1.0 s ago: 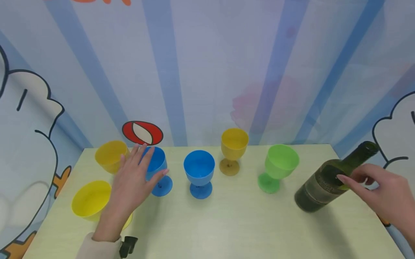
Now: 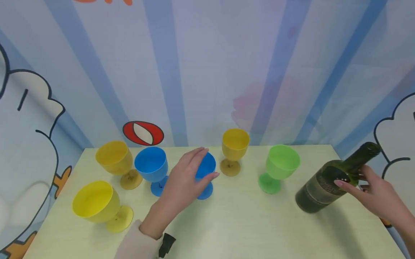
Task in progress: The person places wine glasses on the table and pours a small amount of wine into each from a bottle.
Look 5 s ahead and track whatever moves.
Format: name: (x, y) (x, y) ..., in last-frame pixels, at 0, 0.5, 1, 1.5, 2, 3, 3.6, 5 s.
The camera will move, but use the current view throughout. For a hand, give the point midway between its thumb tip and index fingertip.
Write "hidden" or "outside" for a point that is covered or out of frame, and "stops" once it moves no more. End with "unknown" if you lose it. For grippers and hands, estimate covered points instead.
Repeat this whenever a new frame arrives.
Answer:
green plastic goblet: (279, 168) (279, 168) (279, 168) (280, 167) (279, 167) (260, 182) (246, 187) (244, 188)
dark green wine bottle: (331, 181) (331, 181) (331, 181) (331, 181) (331, 181) (331, 181) (332, 180) (322, 184)
left hand: (213, 160) (254, 171) (265, 165) (274, 154) (274, 156) (257, 167) (245, 173) (242, 176)
right hand: (332, 170) (333, 169) (333, 170) (333, 169) (333, 170) (328, 169) (324, 170) (312, 174)

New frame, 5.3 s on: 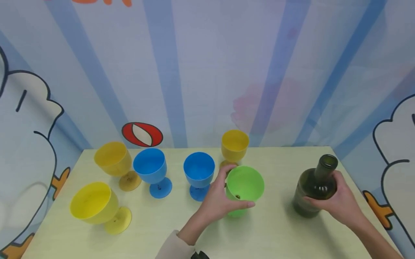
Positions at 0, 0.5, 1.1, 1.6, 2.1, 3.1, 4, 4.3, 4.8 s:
dark green wine bottle: (316, 187) (309, 189) (307, 189) (319, 187) (325, 185) (333, 185) (335, 184) stops
right hand: (306, 179) (298, 182) (293, 185) (298, 181) (298, 181) (303, 181) stops

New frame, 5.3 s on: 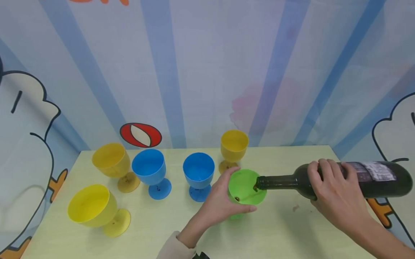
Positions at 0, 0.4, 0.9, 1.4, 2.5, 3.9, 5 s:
dark green wine bottle: (338, 181) (338, 181) (338, 181) hidden (330, 187) (325, 178) (330, 180)

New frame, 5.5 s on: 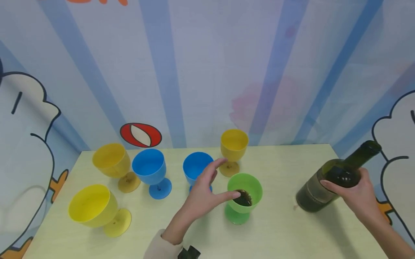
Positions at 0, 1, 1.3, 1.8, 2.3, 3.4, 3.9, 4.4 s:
yellow plastic goblet: (233, 150) (233, 150) (233, 150) (233, 150) (235, 150) (236, 150) (235, 146) (237, 136)
left hand: (230, 171) (202, 155) (210, 148) (229, 138) (235, 136) (234, 138) (232, 134) (234, 124)

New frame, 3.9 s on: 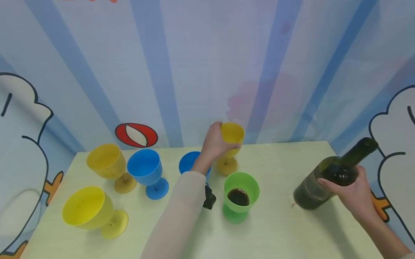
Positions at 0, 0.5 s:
yellow plastic goblet: (231, 145) (232, 135)
left hand: (228, 132) (230, 122)

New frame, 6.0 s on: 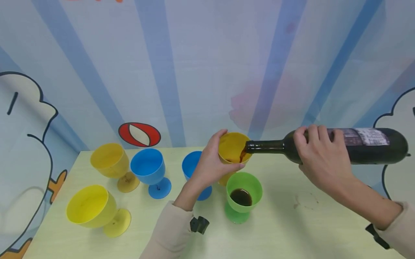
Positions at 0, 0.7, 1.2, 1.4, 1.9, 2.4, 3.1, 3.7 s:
dark green wine bottle: (331, 147) (331, 147) (331, 147) (331, 146) (320, 153) (316, 160) (328, 171) (328, 175)
right hand: (293, 147) (293, 147) (293, 146) (293, 147) (290, 151) (294, 158) (315, 156) (320, 164)

